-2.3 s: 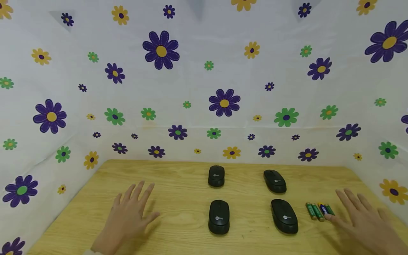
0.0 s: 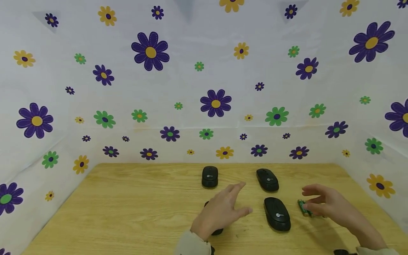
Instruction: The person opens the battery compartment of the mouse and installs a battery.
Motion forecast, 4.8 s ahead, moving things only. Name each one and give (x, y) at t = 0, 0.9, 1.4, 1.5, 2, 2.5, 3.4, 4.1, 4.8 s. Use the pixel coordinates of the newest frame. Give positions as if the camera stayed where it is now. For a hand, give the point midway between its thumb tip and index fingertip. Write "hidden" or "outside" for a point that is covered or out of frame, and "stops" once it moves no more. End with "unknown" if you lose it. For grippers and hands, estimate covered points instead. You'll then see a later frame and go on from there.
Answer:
left hand: (249, 193) (261, 198) (265, 200) (266, 201) (270, 204) (271, 206) stops
right hand: (300, 193) (293, 195) (290, 196) (289, 197) (285, 200) (283, 203) (282, 206) (282, 207) (282, 203)

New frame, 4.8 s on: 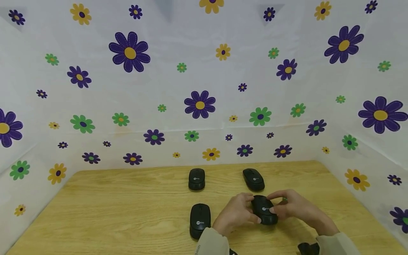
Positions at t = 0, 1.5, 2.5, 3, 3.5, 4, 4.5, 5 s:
black wireless mouse: (265, 210) (262, 198) (264, 202) (265, 201) (264, 200) (250, 204) (235, 212) (225, 219)
black battery cover: hidden (265, 186) (266, 186) (267, 187) (265, 185) (252, 188) (238, 195) (228, 200)
left hand: (257, 206) (257, 193) (259, 194) (260, 194) (261, 193) (246, 195) (232, 203) (222, 208)
right hand: (268, 201) (267, 195) (263, 186) (264, 186) (262, 184) (250, 187) (236, 194) (225, 200)

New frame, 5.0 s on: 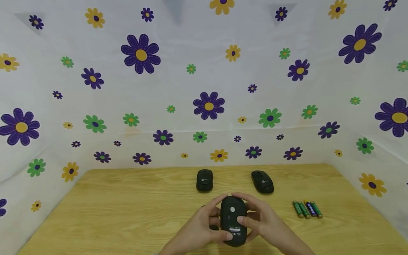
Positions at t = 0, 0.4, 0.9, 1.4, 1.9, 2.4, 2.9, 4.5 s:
black battery cover: (237, 203) (236, 204) (236, 205) (236, 204) (238, 202) (255, 189) (269, 206) (275, 215)
right hand: (234, 202) (233, 205) (234, 205) (235, 206) (236, 203) (254, 186) (269, 201) (280, 203)

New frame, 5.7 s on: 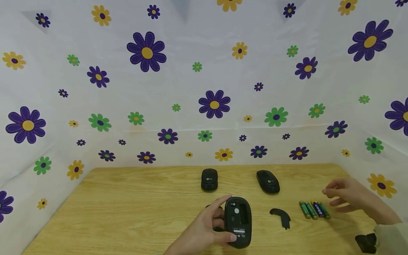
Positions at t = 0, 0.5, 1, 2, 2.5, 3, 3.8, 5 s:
green AA battery: (324, 210) (324, 210) (324, 210) (324, 210) (327, 210) (329, 210) (320, 195) (285, 193)
right hand: (320, 190) (326, 195) (324, 202) unknown

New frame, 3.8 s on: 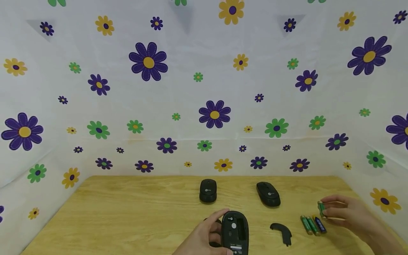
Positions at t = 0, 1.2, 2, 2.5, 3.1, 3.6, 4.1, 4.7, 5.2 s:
green AA battery: (322, 209) (286, 206) (269, 206) (262, 207) (255, 210) (250, 212) (243, 217) (241, 224) (242, 225)
right hand: (319, 203) (283, 201) (269, 200) (261, 202) (256, 204) (251, 206) (246, 207) (243, 207) (236, 211)

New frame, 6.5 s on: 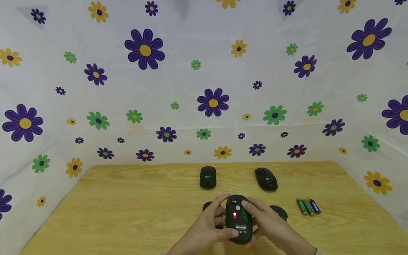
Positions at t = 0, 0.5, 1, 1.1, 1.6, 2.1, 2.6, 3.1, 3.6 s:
black wireless mouse: (239, 219) (249, 214) (258, 211) (259, 212) (265, 217) stops
green AA battery: (245, 212) (253, 207) (262, 203) (262, 204) (268, 209) (271, 211) (270, 210) stops
left hand: (235, 209) (243, 207) (253, 207) (254, 207) (260, 212) (261, 212) (263, 212) (261, 213) (247, 205)
right hand: (236, 200) (249, 198) (261, 198) (262, 198) (269, 205) (271, 207) (271, 207) (274, 203) (268, 197)

